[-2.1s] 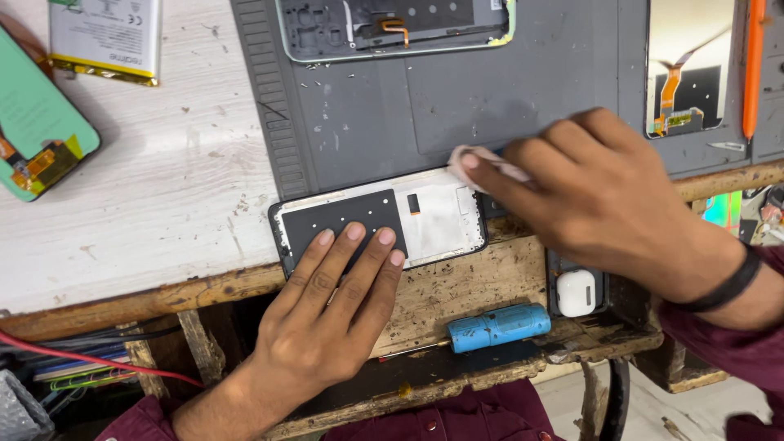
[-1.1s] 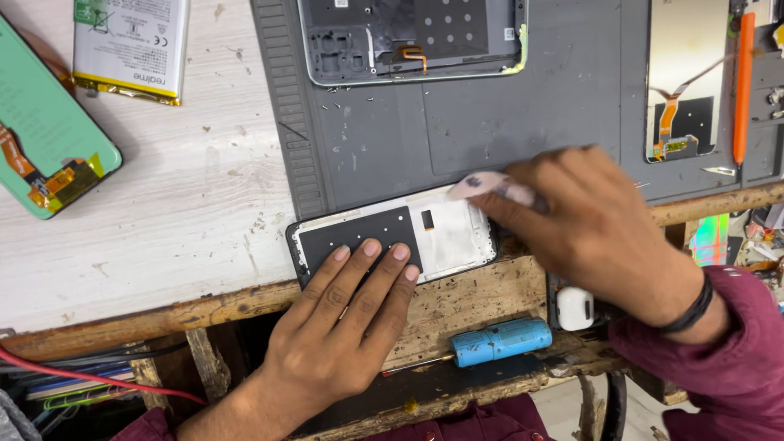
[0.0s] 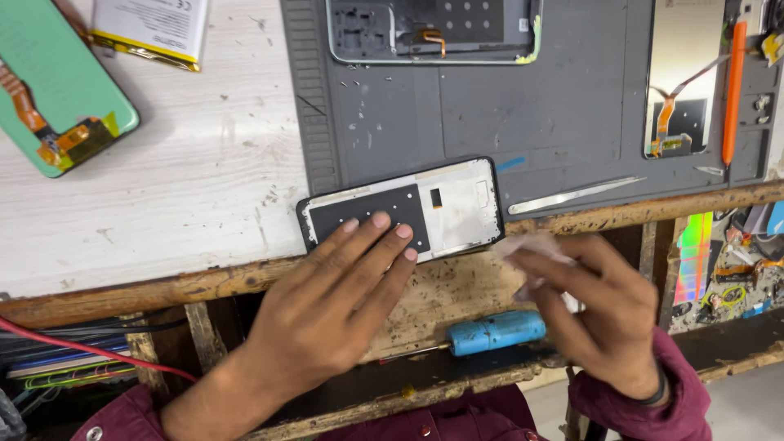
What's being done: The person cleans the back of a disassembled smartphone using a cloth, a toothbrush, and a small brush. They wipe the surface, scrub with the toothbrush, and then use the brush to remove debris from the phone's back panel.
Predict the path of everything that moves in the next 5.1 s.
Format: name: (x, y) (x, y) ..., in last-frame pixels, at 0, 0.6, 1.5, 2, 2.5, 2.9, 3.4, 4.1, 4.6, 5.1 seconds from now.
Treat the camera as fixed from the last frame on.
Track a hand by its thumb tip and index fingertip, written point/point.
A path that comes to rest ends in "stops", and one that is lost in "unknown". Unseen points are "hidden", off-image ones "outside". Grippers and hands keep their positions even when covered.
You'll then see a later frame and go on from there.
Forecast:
black and silver phone frame panel: (402, 217) (398, 227) (405, 226) (400, 233) (404, 229) (407, 228) (405, 226) (407, 221) stops
stained pale pink cloth: (534, 255) (405, 278) (364, 298) (404, 365) (351, 357) (343, 358) (354, 357) (362, 332) (447, 304) hidden
left hand: (404, 286)/(406, 248) (349, 299)/(343, 223) (322, 265)/(341, 221) (323, 293)/(334, 222) (337, 294)/(311, 200) (334, 294)/(310, 199) (332, 300)/(311, 202) (320, 303)/(319, 228) (331, 300)/(324, 231) (331, 308)/(311, 220)
right hand: (529, 288)/(504, 265) (439, 303)/(418, 275) (400, 322)/(381, 299) (397, 330)/(357, 312) (353, 333)/(334, 282) (358, 332)/(334, 277) (370, 332)/(342, 279) (381, 324)/(356, 277) (436, 294)/(437, 246) (391, 304)/(370, 206)

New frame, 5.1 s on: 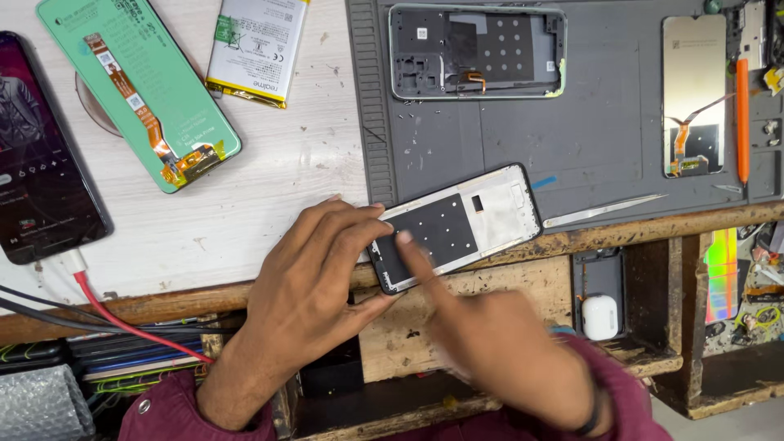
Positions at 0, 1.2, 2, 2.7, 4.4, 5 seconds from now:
black and silver phone frame panel: (453, 228) (450, 230) (450, 230) (423, 254) (395, 256) (383, 257)
stained pale pink cloth: hidden (467, 357) (524, 330) (497, 327) (498, 318) (487, 310)
left hand: (390, 307)/(380, 227) (462, 391)/(461, 368) (415, 338)/(398, 275) (402, 314)/(392, 290) (446, 298)/(450, 235) (442, 302)/(442, 238)
right hand: (438, 307)/(423, 218) (480, 388)/(473, 331) (504, 345)/(506, 330) (491, 339)/(492, 320) (548, 353)/(544, 326) outside

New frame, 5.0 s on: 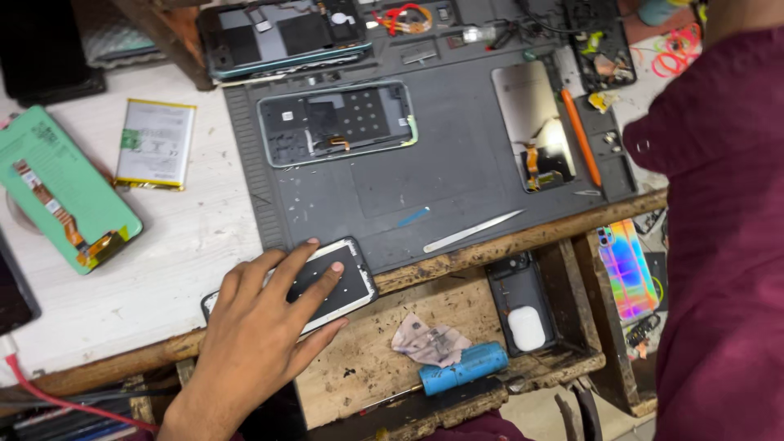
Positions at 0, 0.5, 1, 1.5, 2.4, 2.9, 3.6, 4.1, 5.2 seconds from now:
black and silver phone frame panel: (292, 292) (302, 295) (307, 298) (314, 297) (310, 291) (307, 290) (332, 282) (332, 281) (324, 285)
green and purple toothbrush: hidden hidden (507, 273) (461, 291) (416, 292) (402, 285) (417, 286) (452, 319) (429, 290)
left hand: (341, 326)/(334, 268) (340, 329)/(349, 271) (342, 340)/(364, 264) (351, 325)/(364, 261) (355, 319)/(366, 253) (348, 315)/(363, 253) (356, 311)/(374, 250) (360, 316)/(382, 250) (358, 316)/(375, 254)
right hand: (711, 81)/(718, 60) (583, 179)/(582, 174) (500, 272)/(493, 263) (456, 287)/(436, 256) (406, 289)/(387, 252) (402, 293)/(390, 255) (419, 292)/(405, 251) (466, 335)/(450, 301) (451, 294)/(424, 257)

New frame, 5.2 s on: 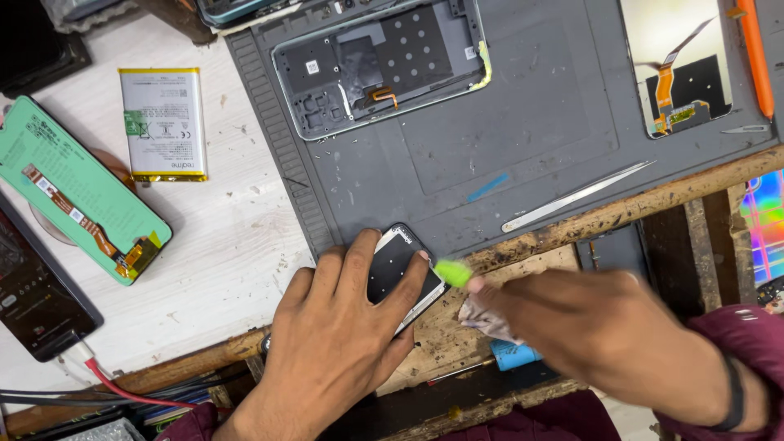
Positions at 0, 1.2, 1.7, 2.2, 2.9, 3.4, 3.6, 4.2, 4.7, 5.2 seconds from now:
black and silver phone frame panel: (361, 300) (420, 334) (430, 335) (421, 309) (408, 271) (412, 226) (416, 216) stops
green and purple toothbrush: (490, 292) hidden hidden (481, 310) stops
left hand: (404, 331)/(418, 262) (470, 360)/(429, 335) (476, 375)/(434, 350) (455, 439)/(467, 402) (418, 386)/(388, 268) (356, 318)/(242, 226) (329, 296)/(242, 221) (294, 266)/(279, 260) (300, 279)/(270, 248) (290, 267)/(271, 240)
right hand: (519, 310)/(482, 268) (492, 331)/(479, 284) (505, 340)/(493, 299) (573, 394)/(562, 337) (448, 334)/(457, 228) (486, 262)/(464, 156) (573, 249)/(562, 190) (557, 328)/(548, 303) (529, 240)/(507, 224) (560, 229)/(556, 214)

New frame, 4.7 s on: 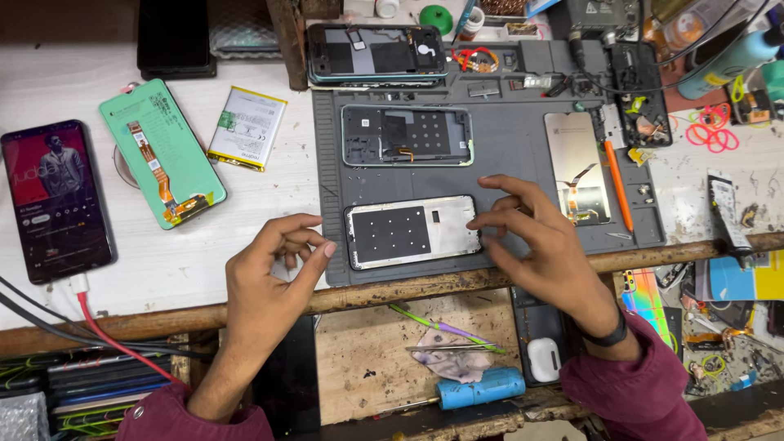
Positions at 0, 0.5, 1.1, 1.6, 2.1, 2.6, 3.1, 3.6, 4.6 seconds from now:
green and purple toothbrush: (447, 328) (447, 328) (447, 328) (447, 328) (447, 328) (447, 328) (433, 312) (459, 316) (442, 321)
tiny thin black strip: (328, 190) (323, 191) (317, 192) (418, 289) (428, 300) (444, 320) (402, 293) (399, 298) (400, 300)
left hand: (328, 248)/(316, 218) (323, 238)/(318, 212) (308, 198)/(303, 192) (403, 294)/(398, 280) (415, 306)/(407, 284) (435, 317)/(427, 296) (402, 304)/(393, 295) (395, 305)/(388, 304) (399, 304)/(388, 307)
right hand: (490, 243)/(478, 226) (509, 234)/(508, 219) (443, 354)/(435, 337) (434, 290)/(439, 256) (442, 297)/(438, 283) (463, 317)/(462, 307) (437, 326)/(434, 310) (458, 324)/(458, 301) (445, 329)/(434, 302)

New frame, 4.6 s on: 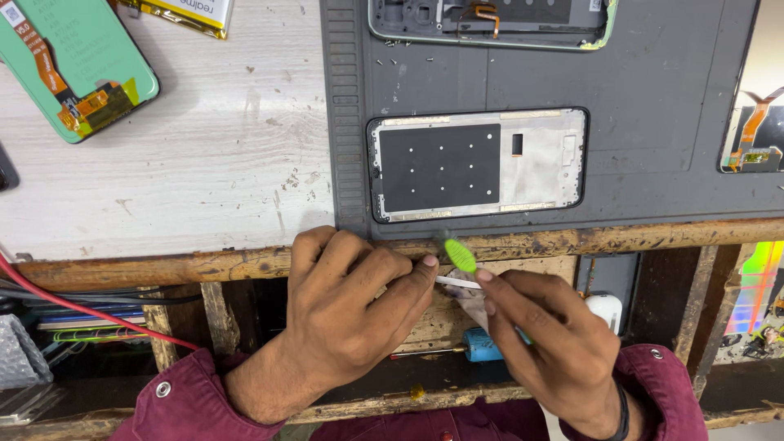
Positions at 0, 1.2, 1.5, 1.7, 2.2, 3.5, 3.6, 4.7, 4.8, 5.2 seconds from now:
black and silver phone frame panel: (477, 164) (477, 164) (477, 164) (477, 164) (477, 164) (493, 157) stops
green and purple toothbrush: (492, 294) (473, 295) (459, 307) (482, 305) (537, 301) (513, 213) (514, 214) (484, 229) (479, 226) (472, 215)
left hand: (438, 274)/(422, 275) (404, 293)/(404, 298) (401, 288)/(399, 298) (402, 289)/(397, 301) (438, 320)/(434, 304) (412, 192)/(417, 161) (407, 192)/(416, 163) (426, 196)/(413, 165) stops
right hand: (494, 305)/(489, 275) (465, 310)/(480, 287) (461, 315)/(473, 294) (481, 309)/(508, 280) (498, 292)/(491, 278) (518, 254)/(515, 191) (510, 255)/(513, 191) (476, 216)/(477, 182) (474, 217)/(473, 179) (477, 211)/(478, 170)

